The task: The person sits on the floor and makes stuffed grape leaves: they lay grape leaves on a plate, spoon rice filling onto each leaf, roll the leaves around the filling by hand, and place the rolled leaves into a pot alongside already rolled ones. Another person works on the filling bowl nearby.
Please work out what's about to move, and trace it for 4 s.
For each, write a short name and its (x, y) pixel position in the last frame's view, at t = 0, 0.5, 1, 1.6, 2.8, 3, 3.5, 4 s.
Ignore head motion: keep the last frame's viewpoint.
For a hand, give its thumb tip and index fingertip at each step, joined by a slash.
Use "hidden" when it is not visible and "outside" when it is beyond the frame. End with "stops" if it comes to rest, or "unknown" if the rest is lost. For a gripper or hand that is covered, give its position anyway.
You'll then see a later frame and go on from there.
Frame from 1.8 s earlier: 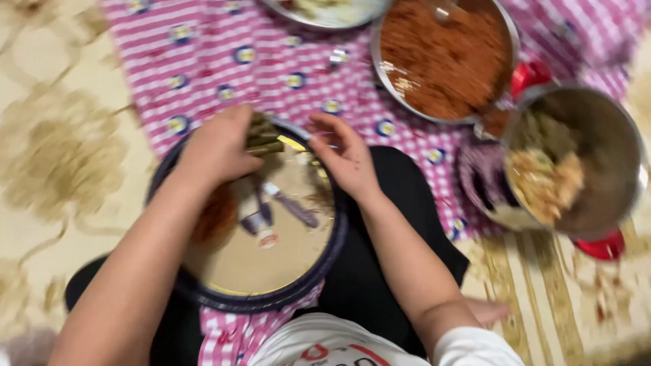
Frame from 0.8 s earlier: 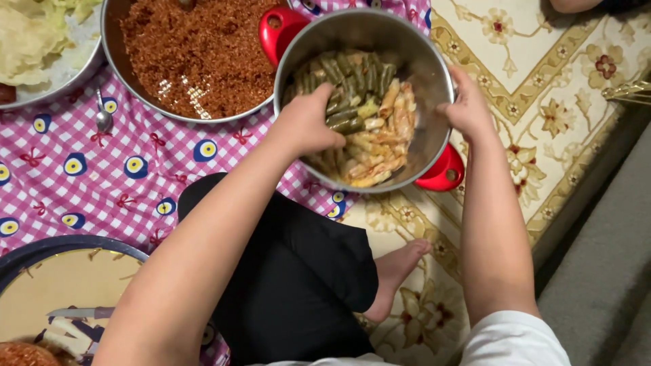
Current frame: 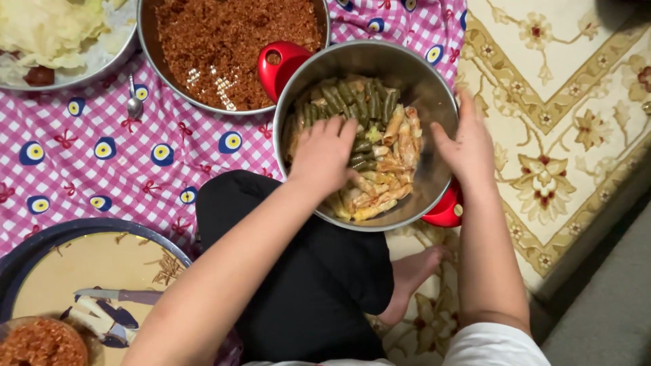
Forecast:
steel pot with red handles: (365, 135) (377, 144) stops
bunch of rolled grape leaves: (361, 156) (353, 157) (367, 152) (357, 157) (373, 157) (369, 161) (363, 162) (350, 168)
left hand: (353, 175)/(355, 116) (331, 149)/(340, 125) (345, 161)/(346, 143) (324, 153)/(329, 146) (352, 167)/(356, 156) (348, 170)/(355, 153) (339, 182)/(343, 179) (325, 162)/(329, 149)
right hand: (437, 126)/(457, 88) (365, 151)/(361, 135) (404, 153)/(406, 137) (374, 163)/(379, 145) (383, 177)/(390, 161) (375, 169)/(383, 153) (375, 168)/(378, 156) (368, 183)/(368, 170)

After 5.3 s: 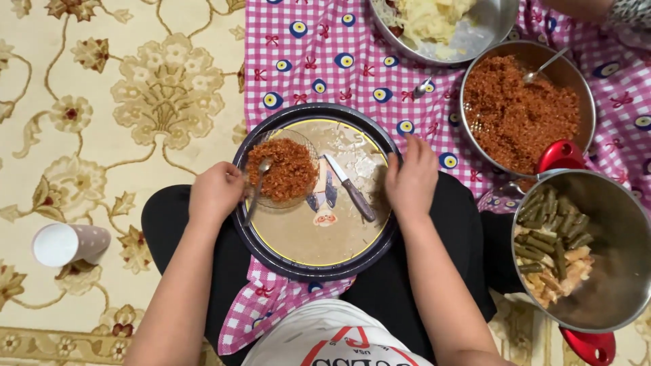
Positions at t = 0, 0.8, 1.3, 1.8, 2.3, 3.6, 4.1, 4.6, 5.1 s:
round dark-rimmed tray: (318, 191) (334, 188) (359, 125) (340, 62) outside stops
small glass bowl of rice filling: (281, 170) (259, 71) (265, 88) (269, 85) (274, 80) stops
stack of grape leaves with stems: hidden hidden (330, 189) (330, 189) (330, 189) (337, 171) (332, 170) (327, 167) (324, 168)
left hand: (241, 178)/(237, 178) (226, 81)/(224, 83) (242, 96)/(240, 98) (269, 60)/(269, 51) (247, 12)/(238, 9) (325, 177)/(311, 151) (329, 181)/(322, 153) (318, 168)/(315, 150) (325, 157)/(317, 145)
right hand: (392, 156)/(403, 139) (407, 153)/(411, 154) (444, 137)/(436, 140) (431, 91)/(427, 95) (416, 97)/(399, 104) (395, 132)/(383, 130) (345, 167)/(351, 136) (346, 173)/(354, 138) (343, 178)/(352, 156)

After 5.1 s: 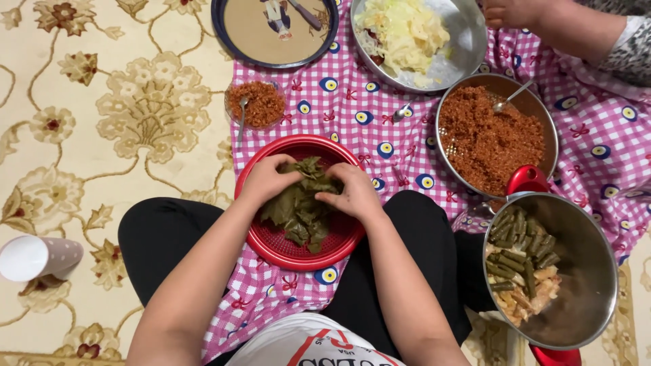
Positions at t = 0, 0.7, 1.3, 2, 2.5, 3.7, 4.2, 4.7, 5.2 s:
stack of grape leaves with stems: (303, 188) (272, 147) (281, 175) (277, 175) (263, 170) (304, 190) (300, 192) (280, 184) (275, 180)
left hand: (302, 176)/(295, 164) (265, 140)/(269, 127) (273, 176)/(272, 156) (266, 172)/(263, 156) (255, 165)/(251, 151) (303, 190)/(296, 161) (290, 185)/(290, 162) (272, 180)/(273, 159) (265, 175)/(267, 155)
right hand: (321, 196)/(329, 175) (325, 213)/(324, 178) (340, 211)/(325, 186) (298, 209)/(305, 191) (288, 201)/(294, 179) (327, 182)/(325, 171) (333, 174)/(331, 166) (360, 167)/(355, 156) (377, 153)/(377, 143)

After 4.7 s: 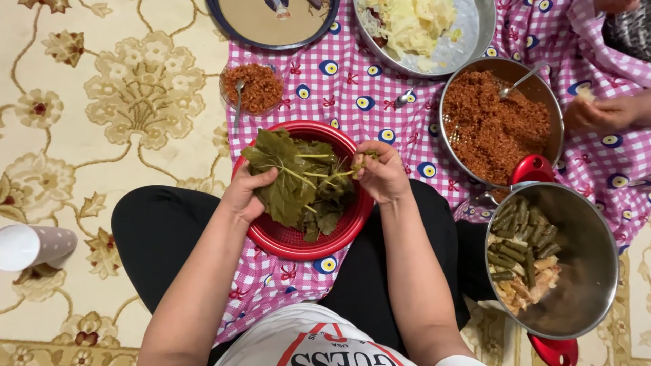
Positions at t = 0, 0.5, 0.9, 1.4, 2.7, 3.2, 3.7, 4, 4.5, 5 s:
stack of grape leaves with stems: (283, 175) (278, 172) (297, 185) (318, 151) (445, 44) stops
handful of torn grape leaves: (325, 208) (325, 208) (325, 208) (325, 208) (346, 200) (337, 193) (436, 54) (451, 22) (443, 32) (443, 32)
left hand: (275, 172)/(276, 149) (269, 166)/(271, 145) (298, 187)/(292, 163) (320, 145)/(316, 129) (360, 203)/(357, 158) (344, 192)/(351, 167) (439, 48)/(425, 30) (466, 25)/(425, 14) (350, 113)/(348, 104) (317, 176)/(325, 161)
right hand: (366, 160)/(361, 149) (384, 146)/(385, 135) (393, 124)/(396, 116) (415, 82)/(420, 65) (367, 147)/(361, 142) (373, 146)/(368, 141) (367, 150)/(363, 144) (362, 163)/(359, 152) (360, 165)/(356, 155) (358, 171)/(347, 151)

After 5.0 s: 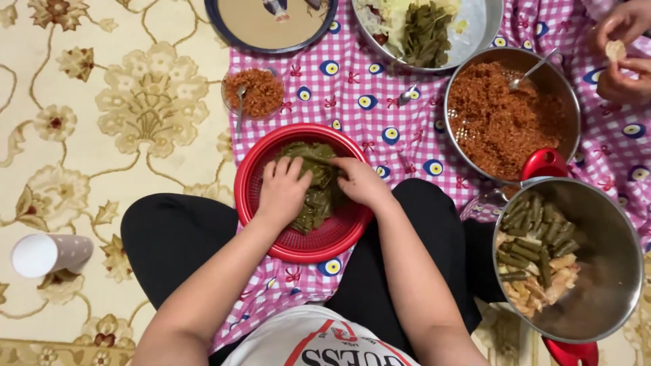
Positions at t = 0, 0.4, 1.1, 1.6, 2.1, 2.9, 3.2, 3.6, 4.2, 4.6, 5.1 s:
folded bundle of grape leaves: (313, 188) (313, 188) (313, 188) (313, 188) (311, 175) (341, 152) (344, 167) (348, 164) (314, 161) (321, 151) (333, 151)
left hand: (301, 185)/(307, 169) (302, 175)/(300, 167) (457, 20)/(453, 26) (308, 134)/(308, 125) (301, 180)/(297, 166) (288, 157)/(277, 153) (297, 180)/(273, 162) (295, 177)/(279, 156) (311, 185)/(297, 150) (302, 204)/(298, 189) (289, 177)/(286, 170)
right hand: (341, 178)/(330, 158) (343, 170)/(331, 157) (339, 187)/(330, 177) (336, 173)/(327, 162) (334, 173)/(328, 158) (353, 157)/(350, 135) (353, 163)/(352, 148) (356, 158)/(357, 148) (330, 160)/(329, 141) (323, 166)/(333, 139) (333, 166)/(337, 139)

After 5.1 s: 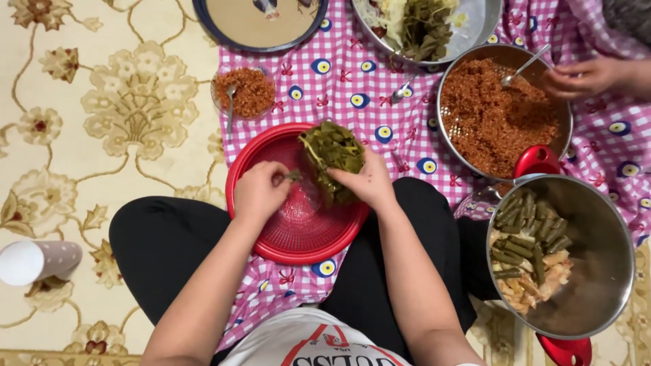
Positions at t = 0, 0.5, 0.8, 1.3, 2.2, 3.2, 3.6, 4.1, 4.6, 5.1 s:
round dark-rimmed tray: (260, 8) (260, 8) (260, 8) (260, 8) (278, 8) (279, 106) (269, 114) (307, 158) (331, 143) (340, 108)
small knife: (305, 2) (305, 2) (305, 2) (305, 2) (305, 2) (324, 125) (310, 141) (429, 135) (464, 110) (460, 116)
folded bundle of grape leaves: (332, 158) (345, 156) (365, 46) (438, 13) (423, 20) stops
left hand: (287, 182)/(284, 174) (314, 173)/(335, 141) (344, 61)/(348, 35) (417, 33)/(405, 16) (296, 53)/(296, 54) (231, 184)/(236, 176) (210, 200)/(208, 202) (222, 216)/(215, 221) (227, 179)/(225, 170) (269, 173)/(273, 149)
right hand: (332, 171)/(336, 143) (342, 183)/(339, 147) (351, 150)/(370, 124) (330, 184)/(324, 169) (339, 182)/(334, 167) (316, 152)/(330, 156) (296, 178)/(306, 170) (401, 149)/(411, 150) (414, 133)/(422, 118) (433, 125)/(426, 120)

